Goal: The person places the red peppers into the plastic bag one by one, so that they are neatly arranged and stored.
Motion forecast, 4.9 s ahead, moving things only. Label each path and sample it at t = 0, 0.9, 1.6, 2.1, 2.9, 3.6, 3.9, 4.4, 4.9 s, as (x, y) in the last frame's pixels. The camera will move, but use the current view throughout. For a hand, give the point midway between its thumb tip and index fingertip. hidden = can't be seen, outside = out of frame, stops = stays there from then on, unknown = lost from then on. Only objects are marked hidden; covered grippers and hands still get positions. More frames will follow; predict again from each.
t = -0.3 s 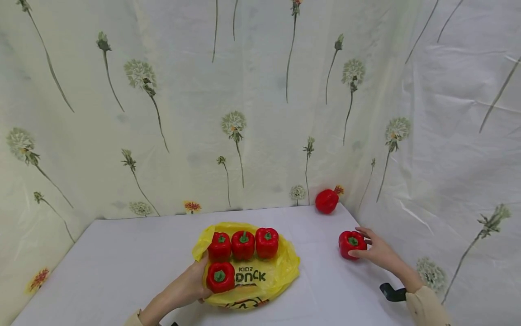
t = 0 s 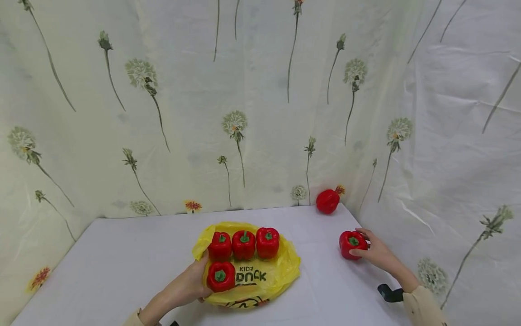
red bell pepper: (353, 244) (354, 245) (343, 243) (325, 242) (281, 253) (261, 260) (257, 262) (254, 263) (251, 265)
right hand: (360, 238) (360, 239) (350, 236) (331, 235) (288, 245) (269, 251) (265, 253) (262, 255) (259, 257)

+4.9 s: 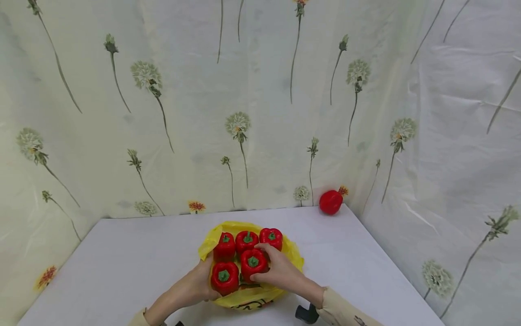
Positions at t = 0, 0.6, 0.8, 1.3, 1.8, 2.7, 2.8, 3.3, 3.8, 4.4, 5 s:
right hand: (262, 257) (257, 259) (258, 259) (261, 262) (265, 258) (274, 253) (276, 252) (293, 239) (317, 227) (333, 216) (340, 209)

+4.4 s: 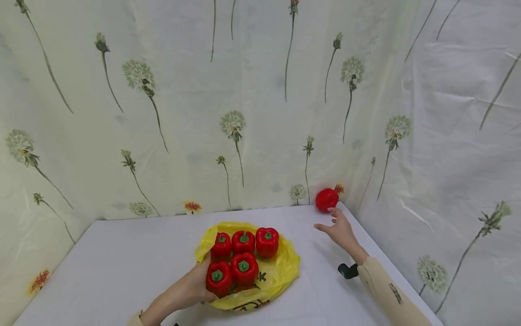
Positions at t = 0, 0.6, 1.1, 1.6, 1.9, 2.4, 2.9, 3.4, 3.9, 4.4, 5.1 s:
red bell pepper: (326, 200) (326, 200) (327, 200) (326, 202) (324, 203) (323, 207) (326, 213) (328, 215) (330, 211) stops
right hand: (329, 215) (337, 207) (340, 203) (339, 198) (336, 199) (330, 200) (334, 207) (335, 206) (340, 205) stops

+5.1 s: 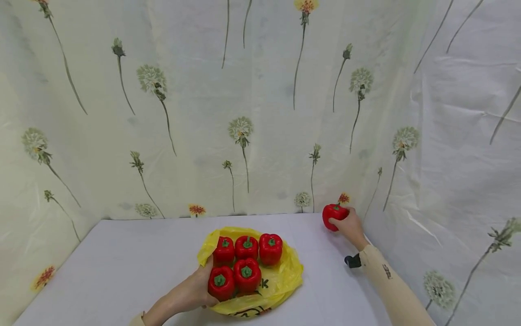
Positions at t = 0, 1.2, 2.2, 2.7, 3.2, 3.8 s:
red bell pepper: (335, 217) (298, 227) (275, 262) stops
right hand: (345, 212) (309, 222) (286, 254) (286, 255) stops

